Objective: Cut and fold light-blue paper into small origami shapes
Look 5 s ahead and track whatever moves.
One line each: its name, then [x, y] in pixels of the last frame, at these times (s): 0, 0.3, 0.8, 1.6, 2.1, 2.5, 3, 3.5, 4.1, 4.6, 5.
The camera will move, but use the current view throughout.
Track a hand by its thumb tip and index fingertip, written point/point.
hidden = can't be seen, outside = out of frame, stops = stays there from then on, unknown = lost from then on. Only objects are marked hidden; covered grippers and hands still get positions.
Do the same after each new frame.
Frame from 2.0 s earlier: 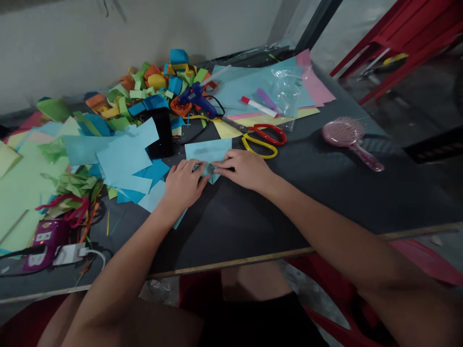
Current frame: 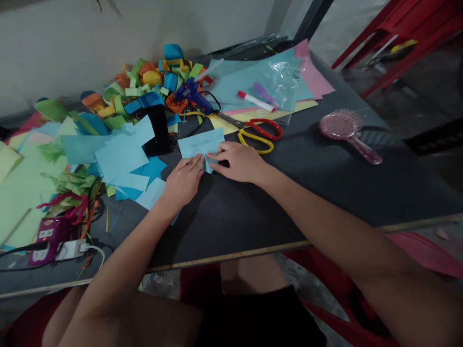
left hand: [202, 171]/[205, 159] [201, 171]/[203, 156] [200, 171]/[203, 155] [219, 188]/[206, 157] [218, 185]/[203, 152] [211, 180]/[206, 157] [211, 183]/[209, 161] stops

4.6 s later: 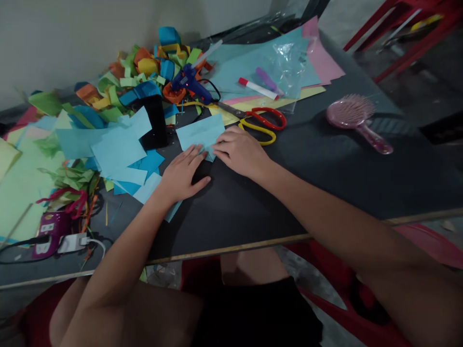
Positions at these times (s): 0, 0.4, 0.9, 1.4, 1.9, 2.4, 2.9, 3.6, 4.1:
right hand: [214, 150]/[209, 152] [213, 167]/[207, 147] [212, 167]/[206, 147] [212, 167]/[204, 147] [220, 162]/[204, 146] [223, 154]/[216, 134] [213, 145]/[230, 97] [218, 141]/[206, 128] [215, 152]/[202, 146]

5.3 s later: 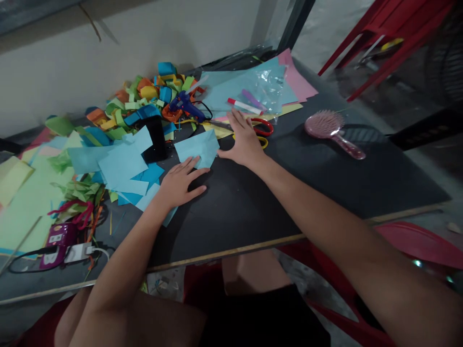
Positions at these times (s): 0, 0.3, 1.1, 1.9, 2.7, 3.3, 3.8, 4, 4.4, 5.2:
folded light-blue origami paper: [198, 149] [197, 149] [197, 150] [198, 150] [196, 154] [203, 160] stops
left hand: [207, 188]/[208, 170] [207, 188]/[208, 170] [207, 188]/[208, 170] [206, 189]/[204, 171] [202, 180]/[201, 174] [196, 177]/[199, 176] [192, 172]/[190, 158] [192, 172]/[193, 165] [197, 177]/[196, 167] [197, 178]/[196, 167]
right hand: [215, 154]/[220, 111] [214, 153]/[219, 112] [214, 153]/[218, 112] [209, 166]/[208, 127] [210, 165]/[203, 167] [220, 157]/[207, 158] [216, 177]/[209, 168] [218, 167]/[209, 172] [213, 171]/[209, 172] [215, 172]/[211, 173]

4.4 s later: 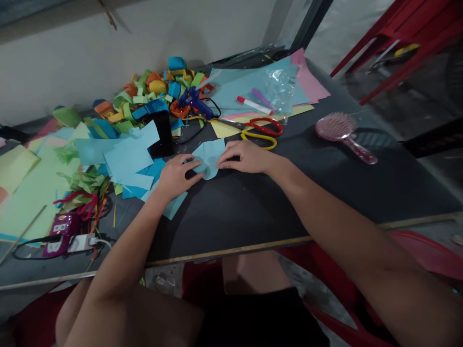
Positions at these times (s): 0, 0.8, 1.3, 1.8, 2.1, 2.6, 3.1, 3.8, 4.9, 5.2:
left hand: [202, 173]/[201, 163] [202, 175]/[202, 164] [203, 171]/[202, 163] [211, 177]/[202, 162] [213, 180]/[202, 161] [211, 172]/[201, 162] [208, 171]/[201, 161] [208, 173]/[202, 161] [210, 174]/[203, 161] [205, 172]/[204, 161]
right hand: [219, 168]/[215, 169] [222, 169]/[217, 170] [208, 165]/[206, 160] [208, 164]/[207, 163] [208, 163]/[210, 164] [207, 163]/[210, 163] [207, 163]/[209, 163] [208, 162]/[207, 154] [210, 164]/[207, 155] [230, 170]/[230, 176]

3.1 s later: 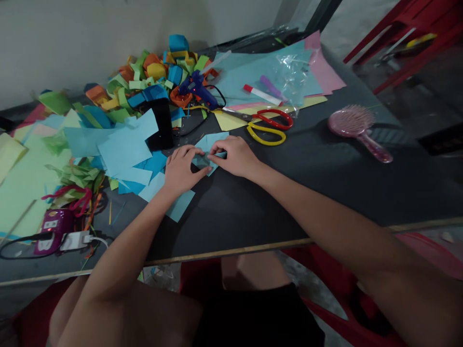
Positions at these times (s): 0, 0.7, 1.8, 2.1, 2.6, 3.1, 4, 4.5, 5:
left hand: [209, 166]/[203, 155] [210, 169]/[203, 155] [212, 170]/[204, 156] [206, 168]/[205, 155] [199, 169]/[203, 147] [197, 175]/[200, 175] [204, 183]/[212, 182] [207, 167]/[207, 169] [208, 163]/[209, 165]
right hand: [209, 158]/[211, 158] [210, 156]/[209, 148] [212, 158]/[209, 149] [234, 166]/[233, 172] [234, 166]/[231, 173] [234, 165]/[232, 173] [222, 163]/[230, 165] [222, 170]/[219, 166] [220, 167]/[215, 163]

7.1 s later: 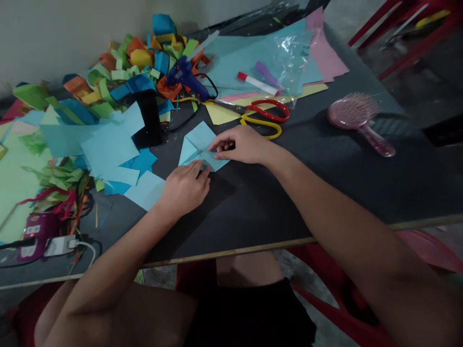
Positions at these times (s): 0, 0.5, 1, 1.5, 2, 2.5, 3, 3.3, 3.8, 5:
left hand: [208, 179]/[210, 170] [212, 188]/[211, 171] [211, 186]/[208, 169] [205, 183]/[205, 167] [194, 177]/[198, 166] [195, 177]/[199, 164] [197, 178]/[199, 165] [199, 179]/[200, 165] [201, 179]/[200, 164] [202, 184]/[200, 165]
right hand: [213, 158]/[209, 152] [213, 158]/[208, 153] [213, 158]/[209, 153] [212, 156]/[209, 146] [211, 160]/[211, 141] [212, 155]/[211, 138] [211, 155]/[211, 138] [212, 155]/[212, 138] [212, 155]/[212, 137] [204, 157]/[196, 151]

